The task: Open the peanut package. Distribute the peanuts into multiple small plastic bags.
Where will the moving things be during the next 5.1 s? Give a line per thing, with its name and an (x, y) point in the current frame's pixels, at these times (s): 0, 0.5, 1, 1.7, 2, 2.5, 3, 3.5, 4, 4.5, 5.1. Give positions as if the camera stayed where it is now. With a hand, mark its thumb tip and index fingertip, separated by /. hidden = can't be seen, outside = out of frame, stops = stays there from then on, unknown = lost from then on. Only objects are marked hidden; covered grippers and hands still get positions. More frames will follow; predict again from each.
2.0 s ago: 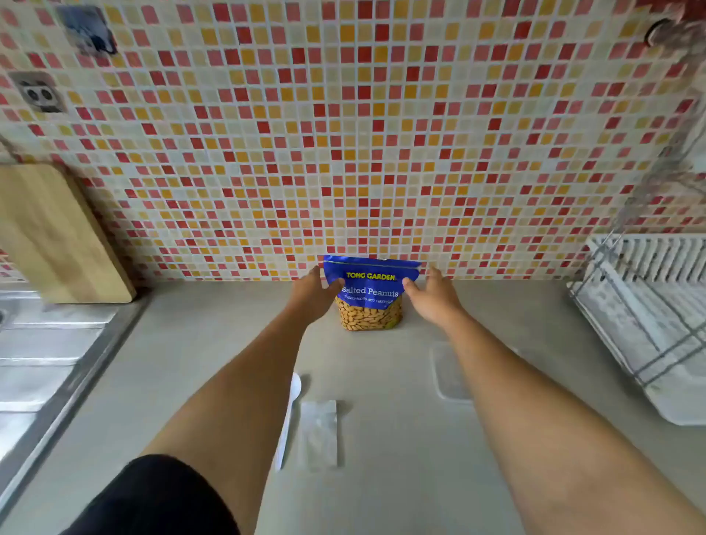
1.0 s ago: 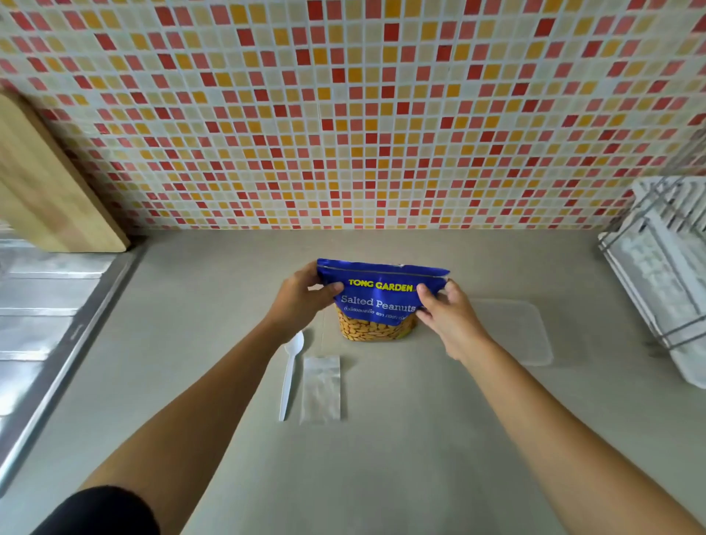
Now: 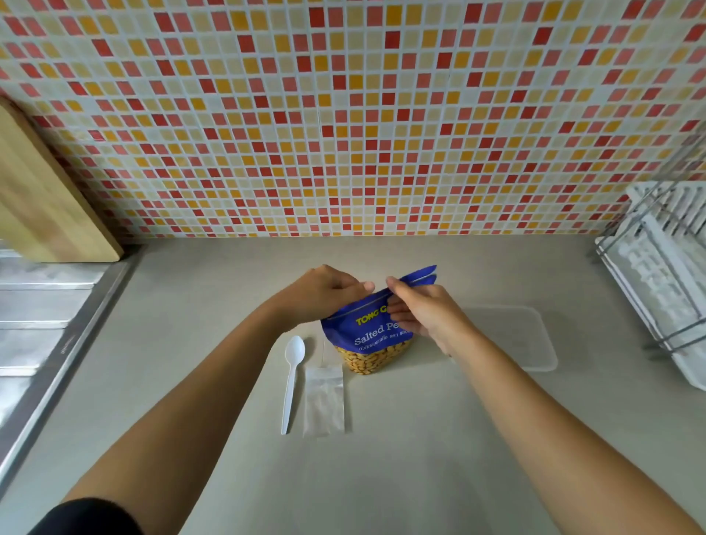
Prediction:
blue salted peanut package: (372, 329) (374, 330) (368, 320) (385, 312) (390, 319) (388, 311) (387, 318) stops
small clear zip bag: (324, 400) (324, 400) (324, 400) (324, 400) (324, 400) (324, 400) (324, 400) (324, 400) (326, 402) (363, 385) (368, 393)
left hand: (374, 283)/(371, 301) (386, 286)/(387, 296) (369, 261)/(363, 266) (328, 292)/(340, 272) (350, 311)/(353, 306) (344, 305)/(348, 304) (330, 352)/(325, 344) (331, 378)/(329, 364) (332, 373)/(338, 362) (337, 384)/(345, 372) (330, 388)/(341, 378)
right hand: (388, 276)/(388, 298) (388, 287)/(386, 296) (392, 294)/(390, 311) (449, 302)/(448, 291) (425, 321)/(418, 314) (426, 321)/(423, 302) (404, 369)/(417, 353) (369, 420)/(384, 395) (367, 413)/(385, 374) (377, 388)/(388, 362) (396, 383)/(409, 360)

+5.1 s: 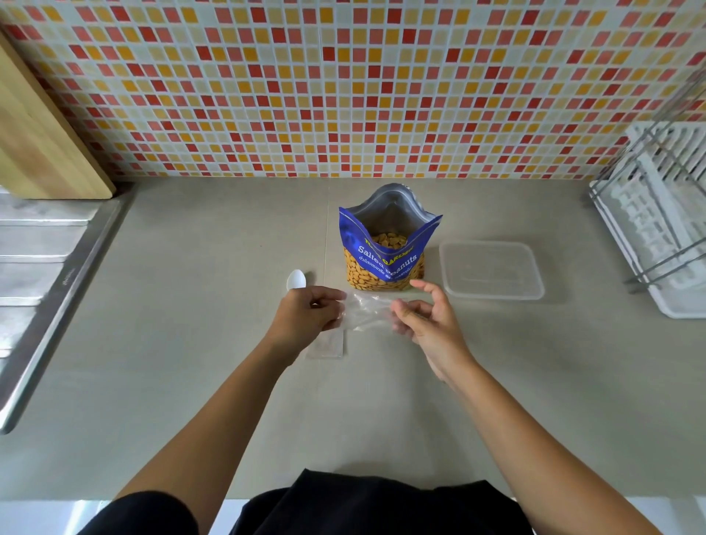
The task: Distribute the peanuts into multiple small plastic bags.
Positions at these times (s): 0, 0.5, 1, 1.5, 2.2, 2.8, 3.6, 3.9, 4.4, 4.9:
white plastic spoon: (296, 281) (296, 281) (296, 281) (294, 301) (362, 179) (395, 201) (388, 213) (381, 207) (353, 195) (390, 143)
small clear zip bag: (368, 312) (375, 314) (379, 309) (398, 296) (448, 232) (441, 231) (441, 241) (454, 232) (440, 220) (426, 210)
left hand: (333, 308)/(343, 298) (356, 305)/(359, 303) (338, 280)/(340, 289) (289, 308)/(284, 319) (347, 157)/(341, 160) (396, 189)/(384, 198) (383, 193)/(375, 199) (364, 181)/(362, 190) (321, 171)/(323, 172) (376, 102)/(377, 115)
right hand: (394, 303)/(407, 284) (351, 331)/(370, 280) (364, 322)/(375, 292) (378, 311)/(393, 274) (423, 239)/(445, 206) (420, 240)/(429, 213) (421, 245)/(429, 216) (431, 237)/(448, 212) (409, 232)/(432, 197) (396, 213)/(418, 188)

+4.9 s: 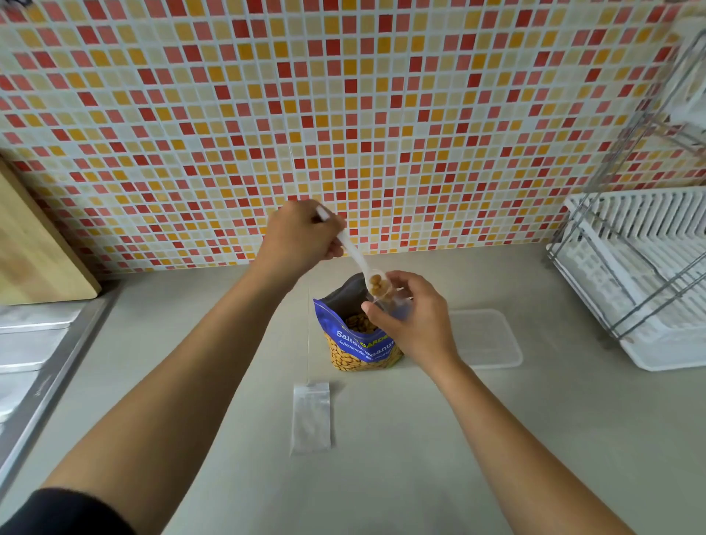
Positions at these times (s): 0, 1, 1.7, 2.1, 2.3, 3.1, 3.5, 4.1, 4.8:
white plastic spoon: (352, 249) (361, 300) (361, 299) (352, 294) (339, 294) (357, 246) (346, 279) (344, 307) (344, 307)
small clear zip bag: (392, 301) (411, 312) (414, 315) (417, 313) (420, 311) (396, 301) (410, 302) (438, 308) (526, 410)
left hand: (337, 215)/(340, 225) (345, 276)/(348, 283) (351, 289)/(346, 285) (330, 270)/(332, 277) (313, 273)/(317, 278) (345, 203)/(347, 213) (340, 256)/(336, 258) (428, 349)/(427, 318) (539, 430)/(540, 432)
right hand: (366, 304)/(385, 278) (394, 308)/(404, 291) (397, 311)/(405, 291) (399, 312)/(409, 292) (398, 313)/(413, 288) (366, 302)/(387, 274) (399, 281)/(421, 269) (437, 279)/(450, 270) (535, 384)/(540, 381)

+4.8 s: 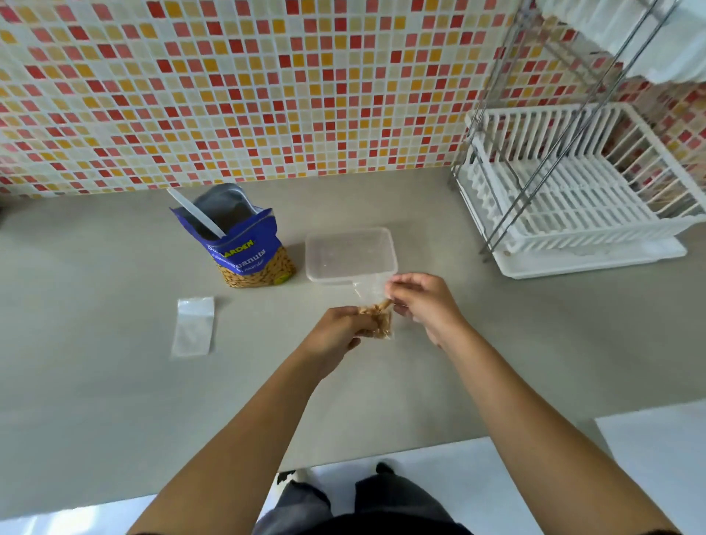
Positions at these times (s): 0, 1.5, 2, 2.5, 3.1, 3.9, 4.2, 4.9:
small clear zip bag: (374, 308) (334, 311) stops
small clear zip bag: (193, 327) (193, 327) (192, 326) (178, 322) (206, 306) (216, 294) (209, 293) (207, 275)
left hand: (378, 323)/(379, 324) (186, 326)/(169, 324) (173, 333)/(175, 326) (175, 321)/(176, 317) (184, 307)/(180, 296) (190, 294)/(194, 295) (180, 295)/(175, 294) (171, 278)/(176, 278)
right hand: (386, 286)/(388, 282) (236, 344)/(252, 323) (236, 344)/(255, 319) (220, 325)/(233, 317) (223, 305)/(233, 287) (244, 293)/(252, 276) (244, 299)/(244, 291) (246, 268)/(245, 270)

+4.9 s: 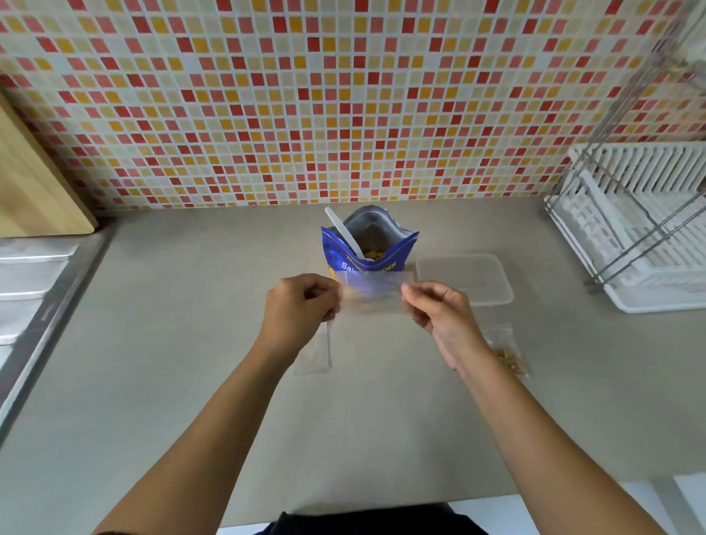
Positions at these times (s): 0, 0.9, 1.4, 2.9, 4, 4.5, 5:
white plastic spoon: (346, 235) (346, 235) (346, 235) (362, 233) (337, 178) (338, 148) (371, 237)
small clear zip bag: (374, 291) (396, 257) (402, 255) (412, 253) (396, 225) (410, 233) (412, 243)
left hand: (333, 292)/(341, 293) (365, 246)/(373, 248) (368, 224)/(366, 228) (342, 212)/(347, 219) (309, 141)/(316, 150) (310, 105)/(316, 116) (363, 219)/(364, 227)
right hand: (402, 286)/(406, 288) (370, 280)/(385, 223) (378, 268)/(390, 228) (401, 253)/(403, 227) (367, 230)/(389, 202) (388, 216)/(406, 197) (399, 231)/(410, 213)

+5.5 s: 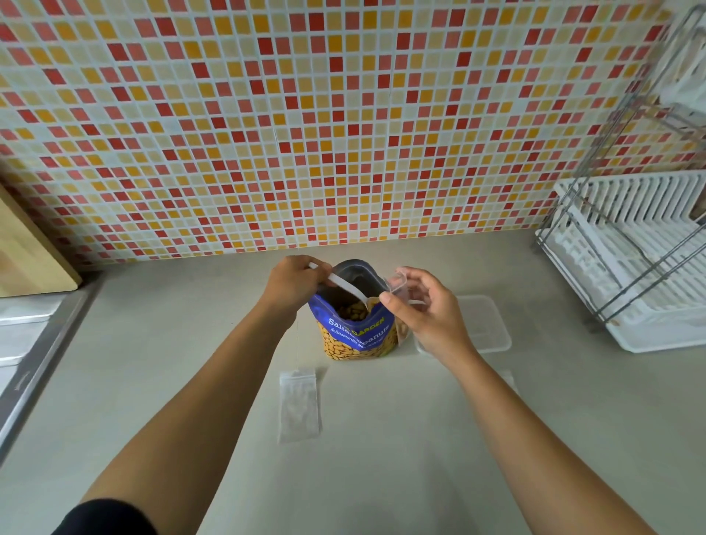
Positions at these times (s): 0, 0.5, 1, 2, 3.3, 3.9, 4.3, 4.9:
white plastic spoon: (346, 286) (326, 280) (302, 245) (334, 300) stops
small clear zip bag: (399, 303) (403, 296) (375, 284) (397, 282) (466, 405) (474, 401) stops
left hand: (323, 264)/(331, 270) (297, 258)/(304, 263) (272, 217)/(271, 219) (332, 280)/(322, 267) (475, 415)/(465, 416) (375, 399)/(364, 396) (295, 416)/(276, 413) (304, 412)/(297, 412)
right hand: (383, 296)/(396, 272) (379, 299)/(398, 267) (348, 296)/(371, 260) (384, 266)/(411, 259) (481, 380)/(484, 383) (425, 392)/(423, 386) (350, 443)/(357, 412) (347, 418)/(354, 391)

